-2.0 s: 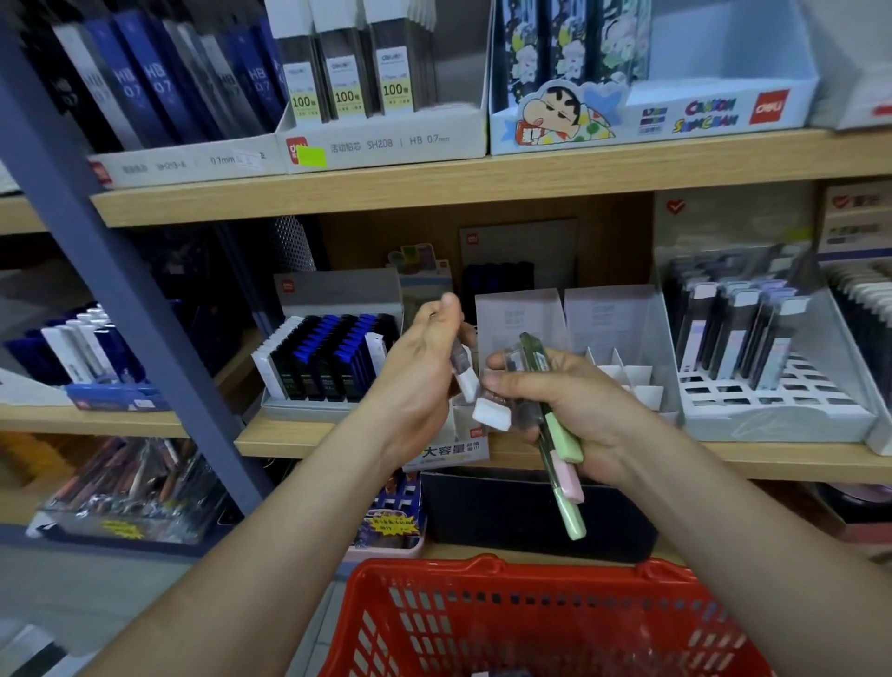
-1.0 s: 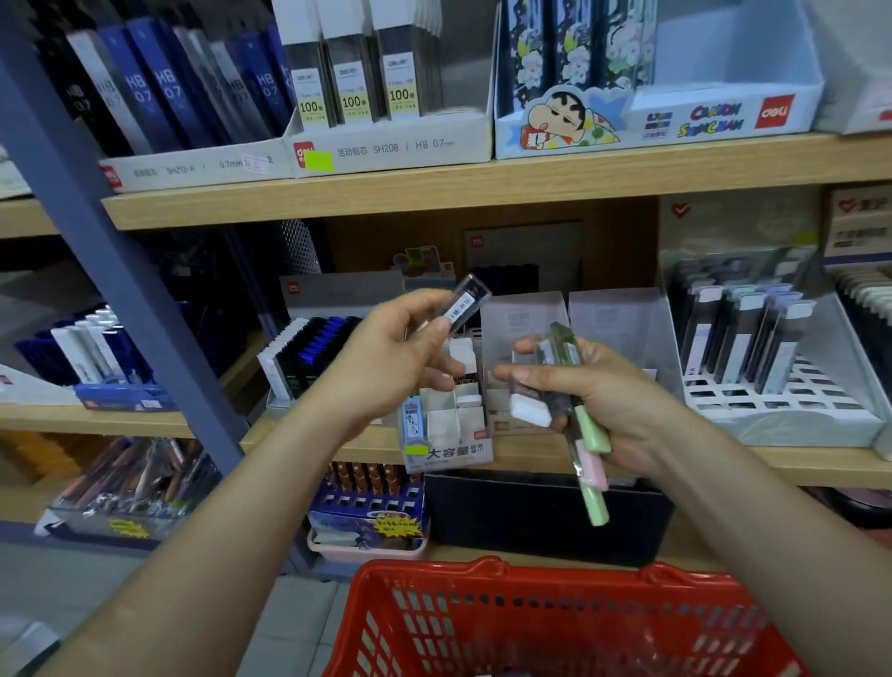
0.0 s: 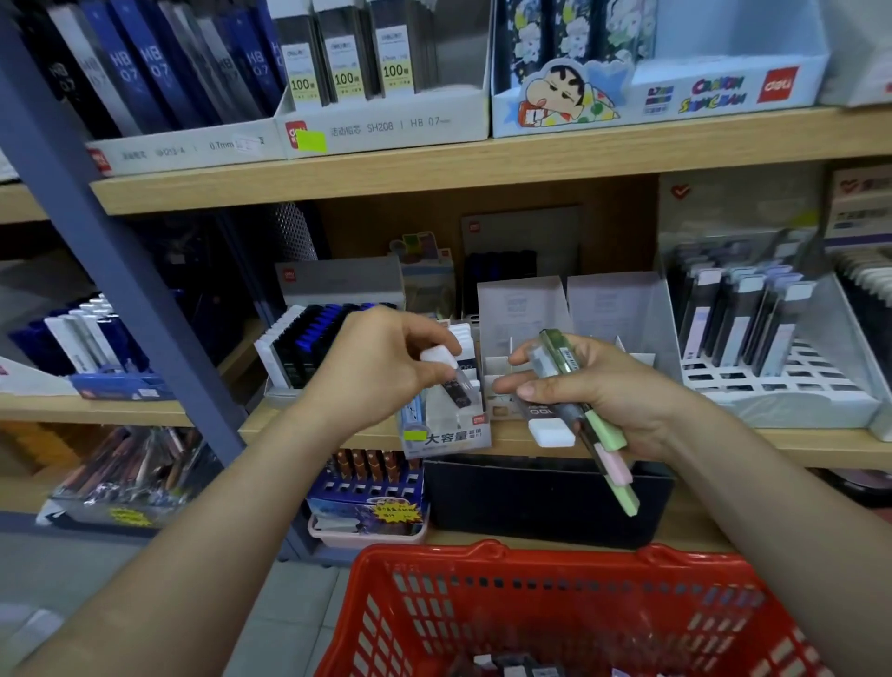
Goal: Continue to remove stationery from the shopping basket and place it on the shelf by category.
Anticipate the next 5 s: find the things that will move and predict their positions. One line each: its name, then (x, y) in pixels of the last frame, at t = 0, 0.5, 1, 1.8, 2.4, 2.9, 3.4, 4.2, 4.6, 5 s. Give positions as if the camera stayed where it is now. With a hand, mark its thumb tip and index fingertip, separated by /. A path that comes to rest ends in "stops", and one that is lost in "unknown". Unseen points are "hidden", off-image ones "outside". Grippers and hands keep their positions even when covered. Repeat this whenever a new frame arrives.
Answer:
white-capped black lead case: (449, 377) (463, 365) (465, 373) stops
white-capped black lead case: (546, 416) (524, 426) (527, 411) (515, 386) (442, 319) (460, 354) (446, 366) (441, 367) stops
small clear lead case: hidden hidden hidden hidden hidden (537, 379) (525, 375) (483, 351) (494, 332) (496, 354)
green-capped lead case: (617, 486) (604, 492) (603, 488) (587, 476) (582, 475) (594, 479) (590, 483) (599, 485) (569, 461) (581, 471)
pink-capped lead case: (606, 455) (591, 462) (590, 454) (582, 442) (581, 438) (589, 445) (585, 451) (589, 454) (566, 427) (577, 439)
green-capped lead case: (580, 391) (566, 400) (569, 391) (575, 380) (581, 379) (577, 375) (576, 377) (560, 378) (569, 352) (570, 363)
left hand: (456, 370)/(461, 352) (454, 348)/(465, 322) (467, 365)/(466, 331) (477, 328)/(473, 340) (437, 310)/(434, 285) (458, 340)/(461, 316) (464, 354)/(462, 343) (468, 323)/(469, 315) (440, 314)/(449, 323) (434, 349)/(441, 346)
right hand: (519, 402)/(508, 367) (501, 408)/(500, 376) (508, 394)/(507, 367) (514, 363)/(522, 345) (528, 340)/(531, 340) (516, 351)/(526, 349) (513, 348)/(516, 337) (488, 360)/(487, 348) (508, 316)/(512, 314) (506, 331)/(519, 334)

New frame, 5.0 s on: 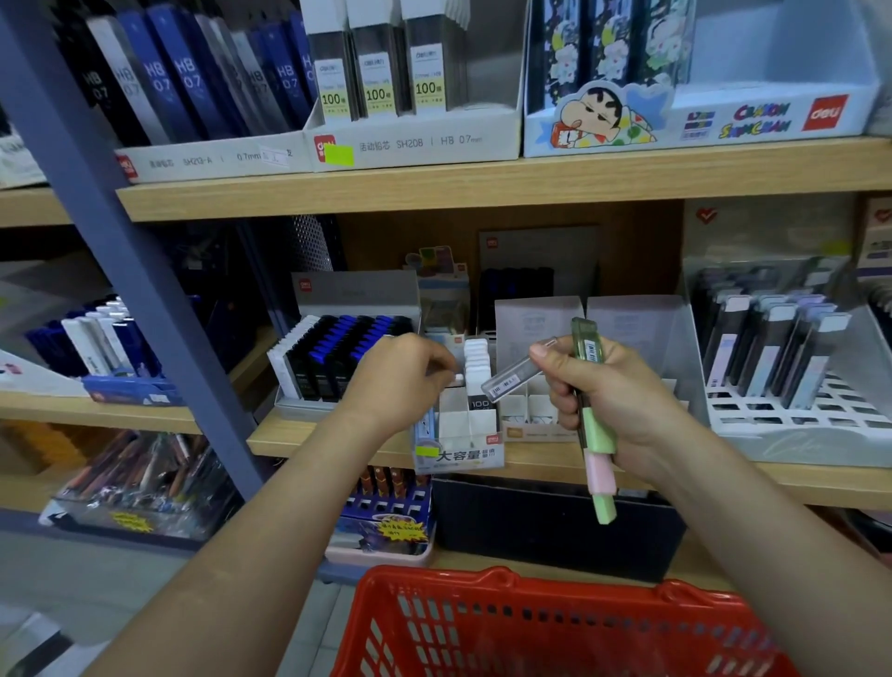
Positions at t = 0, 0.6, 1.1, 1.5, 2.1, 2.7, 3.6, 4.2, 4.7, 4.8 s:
white-capped black lead case: (453, 382) (452, 365) stops
small clear lead case: (516, 375) (502, 382) (472, 386) (416, 343) (425, 370) hidden hidden hidden hidden hidden
green-capped lead case: (602, 503) (604, 506) (558, 496) (527, 433) (523, 430) (521, 401) (502, 353) (526, 311) (563, 329) (565, 337)
pink-capped lead case: (598, 468) (596, 470) (554, 457) (547, 423) (551, 425) (549, 407) (596, 434) (697, 404) (678, 422) (671, 418)
green-capped lead case: (592, 388) (583, 395) (550, 384) (565, 383) (572, 392) (579, 378) (616, 410) (715, 402) (689, 397) (692, 399)
left hand: (450, 366)/(456, 363) (448, 347)/(452, 338) (492, 356)/(503, 336) (428, 326)/(427, 300) (439, 344)/(436, 338) (504, 343)/(503, 353) (517, 320)/(493, 355) (502, 288)/(502, 276) (562, 307)/(558, 288) (566, 314)/(568, 293)
right hand: (527, 352)/(539, 356) (519, 369)/(517, 370) (482, 357)/(490, 353) (516, 358)/(515, 346) (522, 374)/(522, 345) (540, 350)/(550, 327) (537, 379)/(534, 362) (653, 357)/(634, 333) (641, 333)/(620, 341) (641, 344)/(618, 344)

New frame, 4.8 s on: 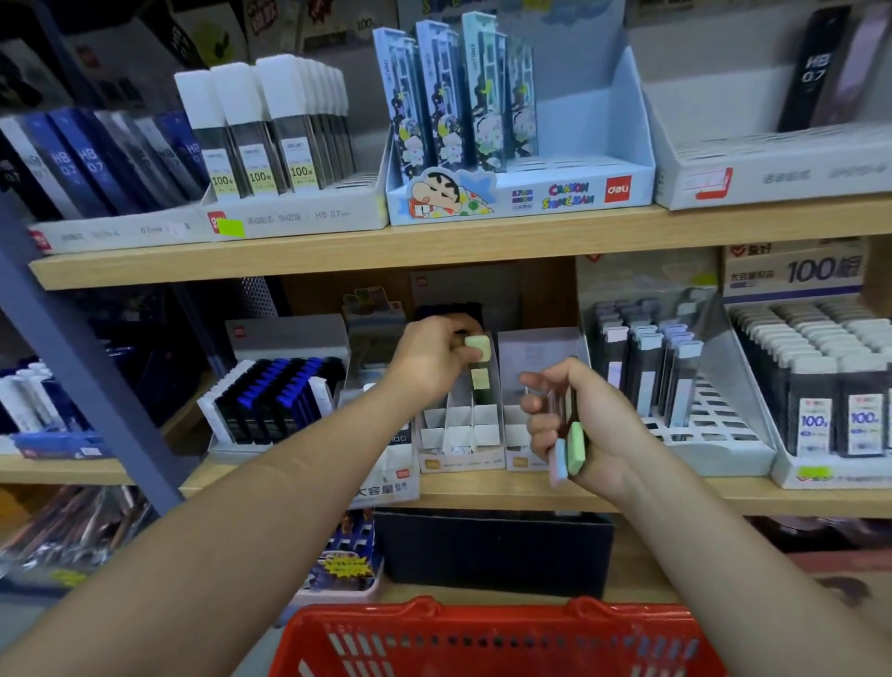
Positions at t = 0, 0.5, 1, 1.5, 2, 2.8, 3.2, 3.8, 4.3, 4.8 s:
pink-capped lead case: (557, 444) (544, 430) (532, 421) (465, 378) (446, 392) (433, 364) (446, 376) stops
green-capped lead case: (574, 426) (566, 421) (559, 411) (540, 408) (536, 429) (538, 412) (530, 403) (517, 386) (505, 384) (497, 394)
left hand: (477, 349)/(479, 329) (472, 362)/(470, 349) (501, 349)/(490, 372) (421, 370)/(434, 371) (414, 380)/(416, 353) (438, 358)/(435, 335) (443, 345)/(447, 351) (453, 359)/(451, 345) (444, 344)/(445, 342) (439, 345)/(443, 340)
right hand: (529, 377)/(512, 377) (515, 391)/(498, 379) (529, 362)/(497, 350) (517, 350)/(497, 347) (470, 400)/(460, 419) (509, 373)/(495, 363) (514, 384)/(490, 374) (513, 385)/(504, 363) (512, 375)/(514, 354) (498, 376)/(488, 367)

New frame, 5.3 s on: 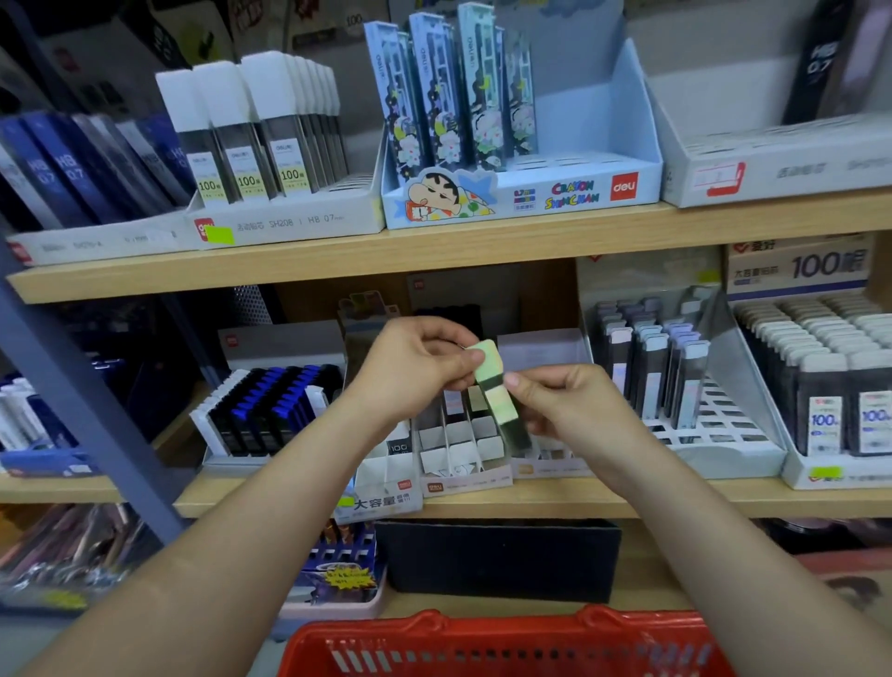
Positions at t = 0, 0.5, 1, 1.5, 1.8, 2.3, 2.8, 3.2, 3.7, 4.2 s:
green-capped lead case: (499, 396) (533, 354) (560, 381) (570, 368) stops
slim purple lead case: hidden hidden hidden hidden hidden hidden hidden outside outside (606, 675)
left hand: (476, 356)/(476, 348) (516, 322)/(519, 315) (561, 347)/(558, 342) (558, 362)/(557, 366) (503, 626)/(507, 634) outside outside outside outside outside
right hand: (505, 380)/(493, 381) (551, 460)/(528, 459) (591, 426)/(577, 431) (587, 420)/(579, 431) (545, 513)/(533, 520) outside outside outside outside outside

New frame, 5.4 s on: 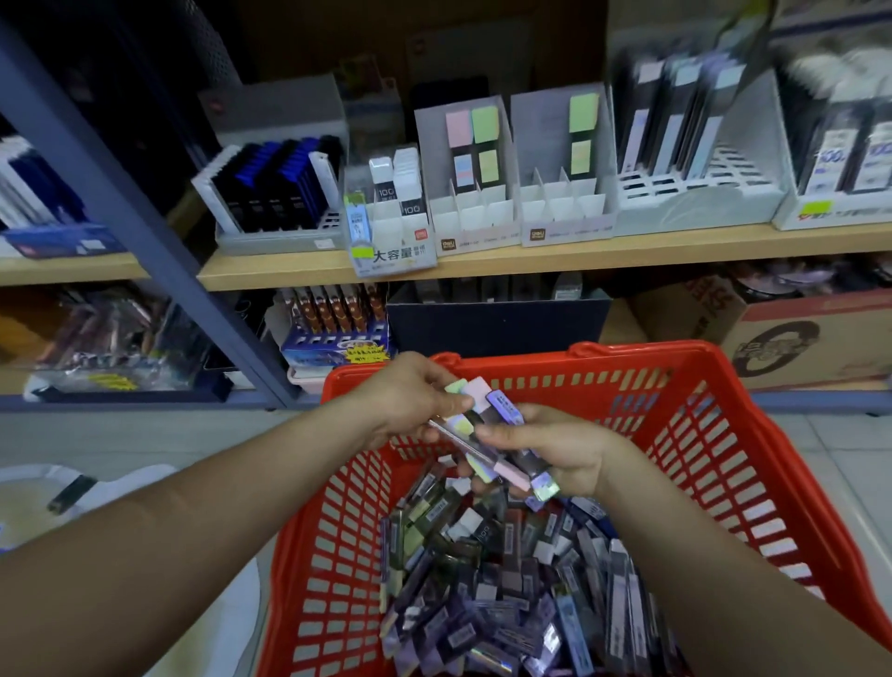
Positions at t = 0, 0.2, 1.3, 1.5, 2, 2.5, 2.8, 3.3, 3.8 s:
pink-capped lead case: (481, 455) (498, 432) (512, 152) (521, 142) (487, 140) (461, 88) (460, 138) (465, 151) (470, 137)
lavender-capped lead case: (470, 436) (478, 398) (547, 163) (559, 133) (526, 138) (581, 134) (558, 142) (542, 146) (532, 149)
green-capped lead case: (461, 394) (477, 368) hidden hidden hidden (603, 94) (579, 108) (571, 115) (565, 111)
pink-capped lead case: (481, 398) (491, 366) (569, 130) (589, 70) (548, 76) (584, 87) (602, 92) (590, 96) (585, 93)
slim purple lead case: (517, 436) (523, 413) (583, 160) (601, 145) (577, 144) (617, 151) (606, 150) (598, 152) (595, 149)
left hand: (476, 399)/(473, 396) (487, 367)/(467, 345) (496, 184)/(501, 169) (508, 155)/(521, 171) (474, 100)/(486, 68) (443, 61)/(449, 33) (451, 106)/(455, 83) (461, 104)/(459, 93) (497, 75)/(504, 59)
right hand: (467, 434)/(454, 443) (470, 418)/(463, 412) (509, 168)/(479, 172) (513, 150)/(510, 152) (489, 156)/(505, 158) (558, 133)/(546, 139) (547, 134)/(543, 143) (535, 147)/(540, 142) (526, 150)/(533, 142)

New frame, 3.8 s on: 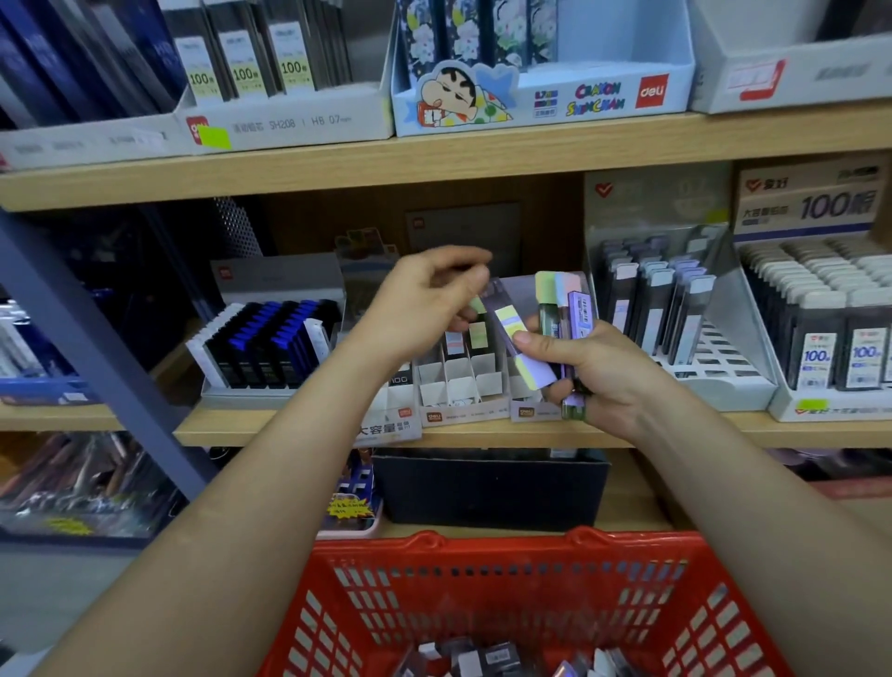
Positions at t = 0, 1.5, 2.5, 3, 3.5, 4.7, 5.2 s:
lavender-capped lead case: (517, 336) (426, 319) (430, 336) stops
green-capped lead case: (548, 310) (531, 315) (493, 330) (462, 314) (471, 304) hidden (479, 322)
pink-capped lead case: (566, 296) (566, 299) (548, 304) (550, 300) (545, 303) (525, 338) (471, 308)
slim purple lead case: (578, 346) (580, 342) (563, 347) (564, 349) (570, 338) (546, 367) (532, 351)
left hand: (482, 277)/(490, 260) (422, 280)/(423, 273) (461, 299)/(475, 280) (426, 288)/(424, 270) (464, 273)/(468, 251) (493, 308)/(503, 289) (441, 289)/(443, 273)
right hand: (511, 343)/(518, 332) (520, 324)/(528, 323) (506, 330)/(501, 336) (512, 315)/(508, 334) (539, 308)/(532, 307) (515, 313)/(481, 339) (494, 326)/(472, 327)

